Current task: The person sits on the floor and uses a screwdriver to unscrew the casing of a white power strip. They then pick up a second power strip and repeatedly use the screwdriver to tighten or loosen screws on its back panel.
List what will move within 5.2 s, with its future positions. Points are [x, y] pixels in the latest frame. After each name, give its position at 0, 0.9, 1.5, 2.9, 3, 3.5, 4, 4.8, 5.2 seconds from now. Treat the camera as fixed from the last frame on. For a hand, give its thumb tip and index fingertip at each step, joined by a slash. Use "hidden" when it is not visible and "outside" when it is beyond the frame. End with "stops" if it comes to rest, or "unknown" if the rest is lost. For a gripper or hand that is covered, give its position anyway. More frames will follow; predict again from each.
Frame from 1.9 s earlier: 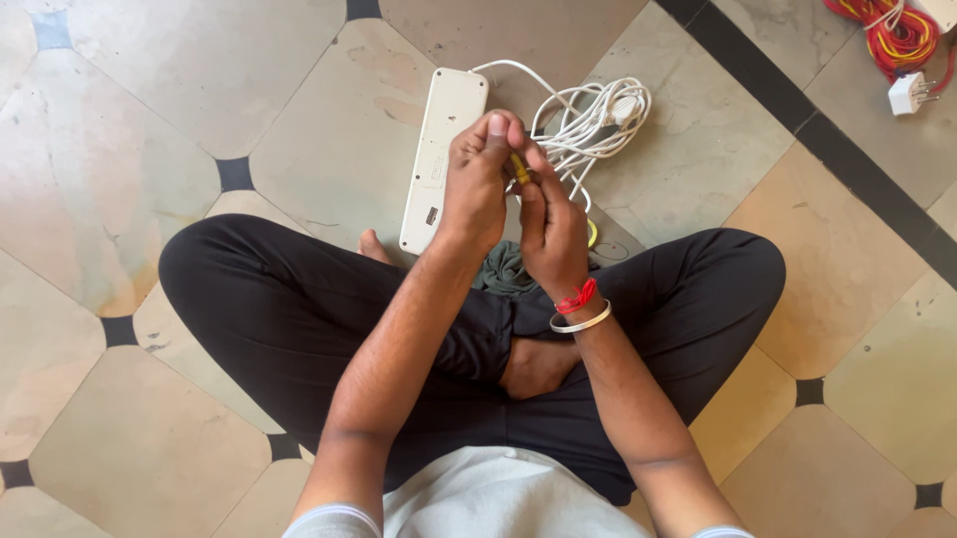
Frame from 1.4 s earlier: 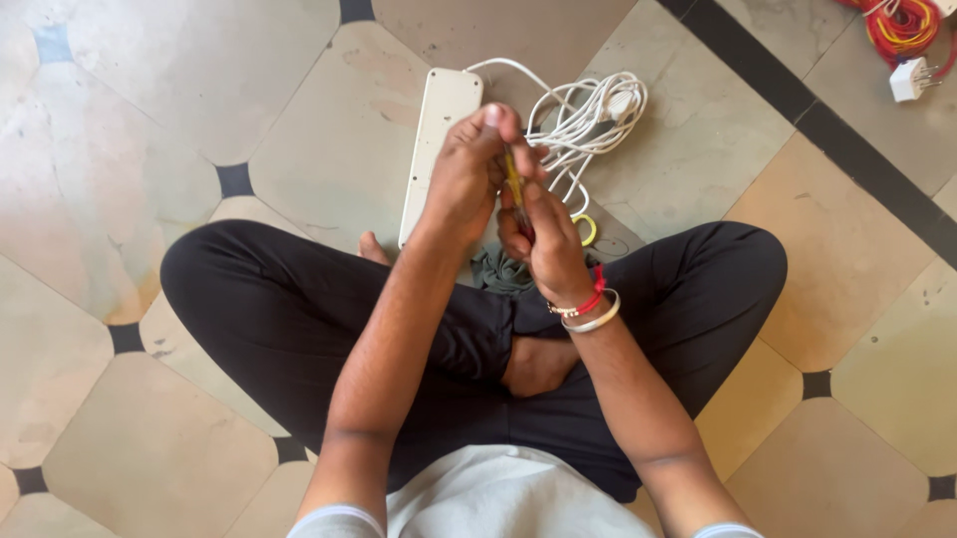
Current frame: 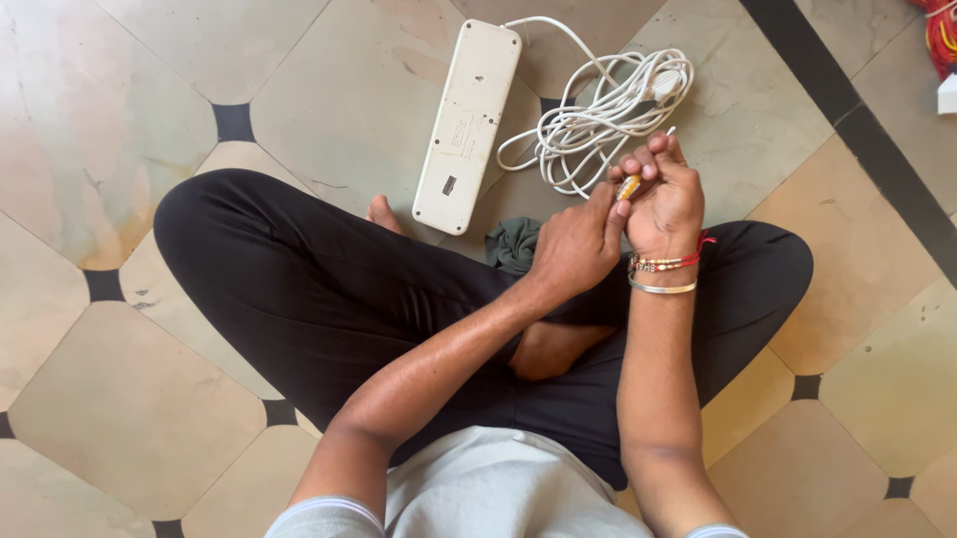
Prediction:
red and yellow tester screwdriver: [628, 190] [595, 175] [600, 176] [595, 172] [596, 172] [594, 173] [595, 173] [605, 199] [556, 184]
left hand: [624, 205]/[614, 191] [592, 187]/[581, 192] [599, 186]/[588, 201] [599, 181]/[592, 159] [594, 182]/[593, 160] [573, 172]/[595, 187] [581, 166]/[578, 144] [605, 198]/[604, 177] [546, 145]/[571, 164]
right hand: [661, 142]/[658, 147] [625, 146]/[611, 155] [637, 134]/[625, 140] [625, 151]/[604, 156] [626, 151]/[604, 159] [609, 166]/[577, 139] [587, 173]/[577, 149] [579, 177]/[582, 156] [548, 189]/[552, 156]

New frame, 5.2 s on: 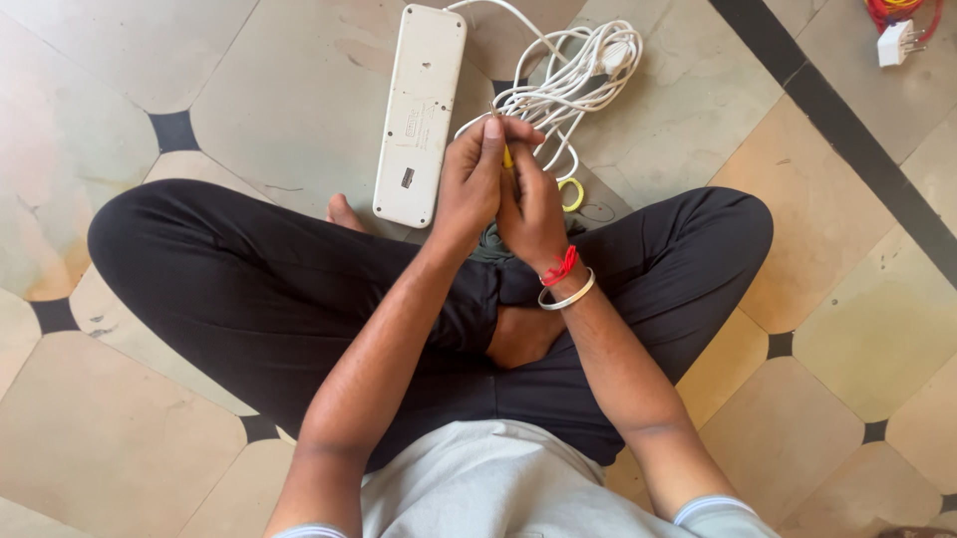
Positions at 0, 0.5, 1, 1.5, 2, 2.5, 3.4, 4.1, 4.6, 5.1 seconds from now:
red and yellow tester screwdriver: [508, 161] [475, 144] [524, 144] [537, 138] [571, 149] [539, 145] [523, 156] [576, 136] [586, 142] [564, 146]
white power strip with coloured sockets: [419, 115] [419, 115] [419, 115] [473, 120] [530, 91] [422, 45] [479, 56] [503, 96] [511, 82] [559, 71]
left hand: [491, 121]/[521, 139] [457, 98]/[471, 118] [462, 70]/[444, 75] [465, 140]/[392, 76] [497, 157]/[438, 56] [490, 141]/[417, 49] [486, 137]/[423, 53] [432, 98]/[481, 109] [473, 101]/[490, 103] [505, 140]/[502, 99]
right hand: [501, 167]/[501, 132] [476, 152]/[473, 118] [512, 146]/[522, 131] [525, 152]/[530, 114] [567, 168]/[567, 133] [530, 147]/[543, 132] [504, 159]/[505, 135] [585, 129]/[578, 115] [578, 137]/[633, 88] [551, 142]/[575, 103]

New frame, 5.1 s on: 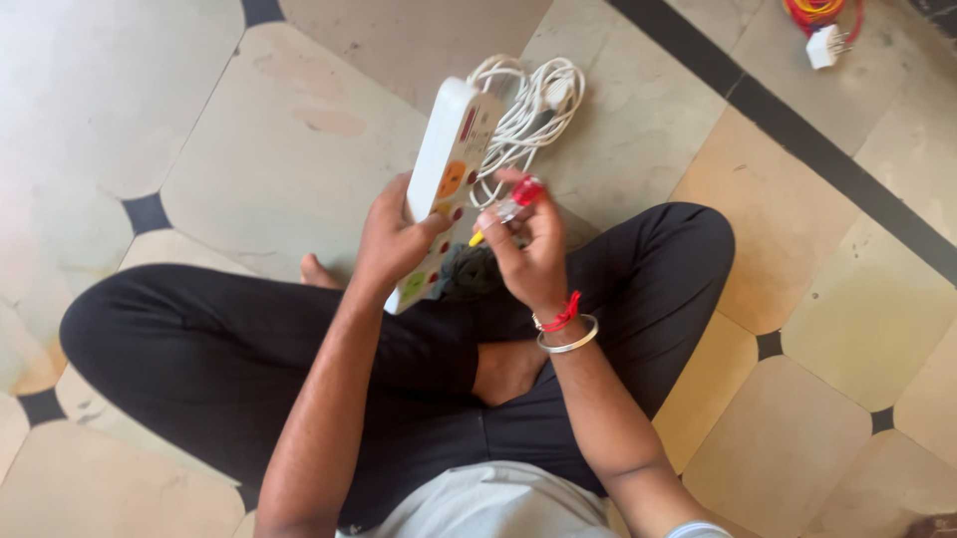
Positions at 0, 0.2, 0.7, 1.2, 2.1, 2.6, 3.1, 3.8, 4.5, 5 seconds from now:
red and yellow tester screwdriver: [499, 218] [495, 215] [468, 212] [450, 214] [521, 186] [927, 10] [899, 5] outside [785, 126] [627, 130]
white power strip with coloured sockets: [444, 194] [439, 187] [403, 178] [398, 176] [374, 173] [419, 169] [416, 162] [418, 170] [379, 192] [352, 225]
white and beige switch socket box: hidden hidden hidden hidden hidden outside outside outside [786, 63] [607, 123]
red and yellow wire bundle with plug: [816, 10] [816, 10] [816, 10] [816, 10] [816, 10] [816, 10] [816, 10] [778, 33] [737, 64] [696, 95]
left hand: [446, 217]/[439, 177] [441, 205]/[413, 164] [387, 154]/[353, 114] [364, 143]/[368, 120] [357, 146]/[346, 117] [381, 142]/[379, 114] [385, 144]/[380, 123] [390, 158]/[368, 128] [389, 194]/[350, 117] [437, 184]/[385, 110]
right hand: [486, 217]/[503, 176] [481, 215]/[482, 194] [454, 228]/[453, 202] [439, 232]/[441, 198] [514, 193]/[509, 178] [906, 7]/outside outside [824, 11]/outside [704, 111]/[834, 46] [581, 152]/[642, 98]

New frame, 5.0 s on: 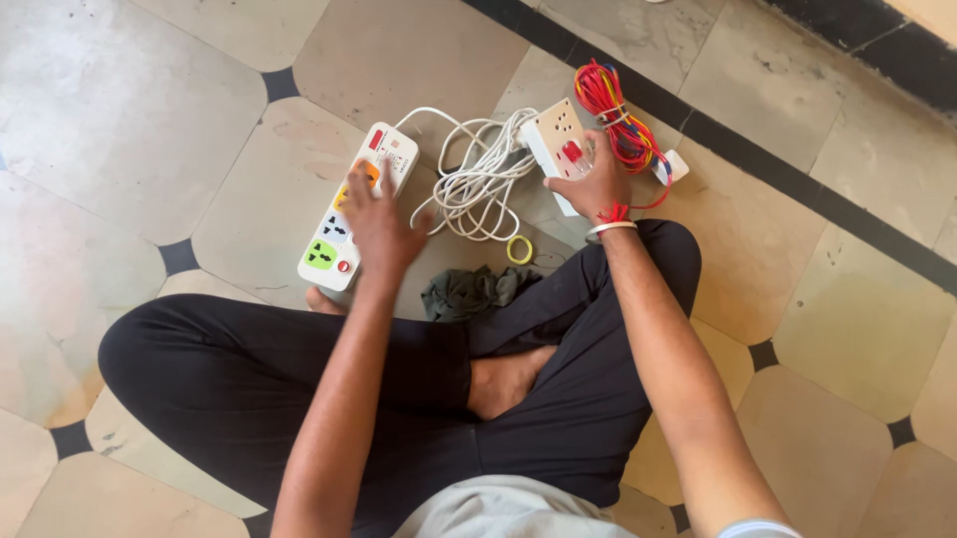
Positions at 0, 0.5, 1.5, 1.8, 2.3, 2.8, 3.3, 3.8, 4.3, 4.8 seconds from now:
red and yellow tester screwdriver: [579, 158] [602, 158] [525, 186] [510, 205] [496, 226] [544, 192] [509, 190] [507, 195] [507, 196] [517, 189]
white power strip with coloured sockets: [356, 206] [291, 205] stops
white and beige switch socket box: [559, 152] [581, 150] [504, 176] [490, 196] [472, 208] [475, 219] [472, 224] [475, 226] [475, 229] [482, 231]
coiled white power cord: [477, 176] [469, 166] [388, 164] [394, 178] stops
red and yellow wire bundle with plug: [616, 117] [629, 124] [575, 133] stops
left hand: [433, 216]/[388, 156] [474, 221]/[468, 165] [395, 201]/[362, 154] [443, 234]/[423, 195] [463, 218]/[456, 205] [442, 212]/[451, 201] [443, 211]/[454, 203] [462, 221]/[459, 207] [467, 225]/[463, 214] [470, 227]/[465, 220]
right hand: [546, 180]/[585, 134] [561, 170]/[600, 134] [499, 212]/[527, 151] [496, 232]/[510, 168] [481, 245]/[494, 182] [525, 192]/[521, 179] [495, 194]/[522, 162] [492, 198]/[516, 181] [501, 197]/[516, 185] [520, 197]/[550, 175]

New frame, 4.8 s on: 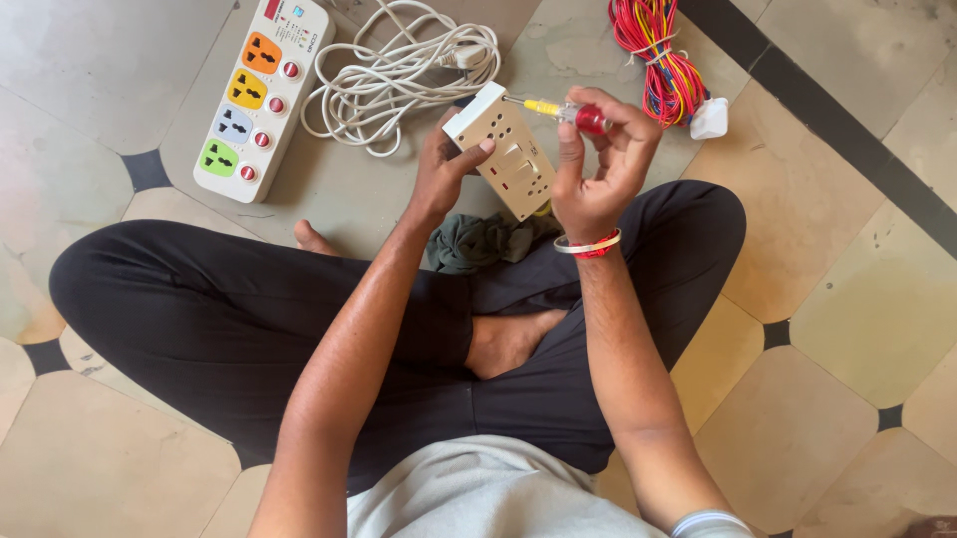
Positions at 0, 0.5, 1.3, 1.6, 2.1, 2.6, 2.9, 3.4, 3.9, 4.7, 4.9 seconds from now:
red and yellow tester screwdriver: [562, 112] [541, 117] [551, 113] [549, 111] [559, 117] [557, 118] [557, 111] [568, 122] [576, 132] [570, 115] [568, 120]
white and beige switch socket box: [504, 151] [502, 155] [504, 158] [504, 159] [506, 162] [507, 164] [508, 164] stops
left hand: [490, 142]/[484, 130] [492, 141]/[488, 135] [491, 141]/[489, 135] [491, 142]/[488, 136] [493, 144]/[491, 137] [494, 146]/[492, 140] [494, 147]/[491, 143] [501, 156]/[496, 151] stops
right hand: [563, 123]/[609, 100] [546, 145]/[566, 114] [558, 136]/[584, 125] [562, 131]/[586, 126] [569, 133]/[589, 124] [556, 133]/[590, 120] [571, 128]/[592, 116] [575, 131]/[601, 125] [573, 124]/[612, 102] [587, 130]/[605, 123] [577, 128]/[613, 127]

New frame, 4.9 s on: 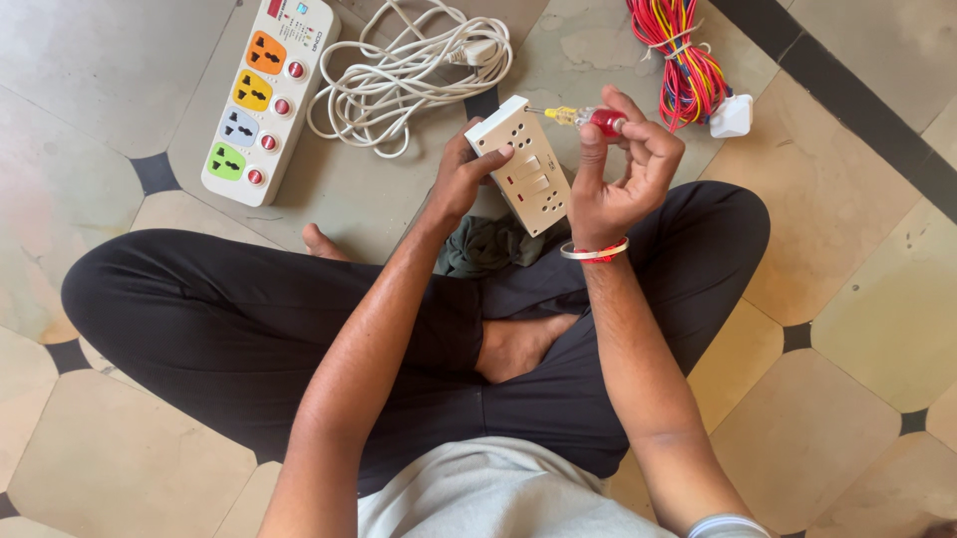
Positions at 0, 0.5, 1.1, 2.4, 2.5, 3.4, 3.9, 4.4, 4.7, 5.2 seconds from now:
red and yellow tester screwdriver: [579, 117] [578, 112] [577, 113] [609, 65] [611, 61] [600, 49] [581, 63] [578, 72] [569, 72] [561, 79]
right hand: [589, 124]/[627, 124] [596, 129]/[625, 116] [594, 128]/[618, 120] [549, 97]/[556, 84] [556, 92]/[567, 79] [580, 69]/[667, 2] [557, 74]/[636, 22] [551, 79]/[625, 35] [552, 87]/[609, 40] [573, 74]/[592, 37]

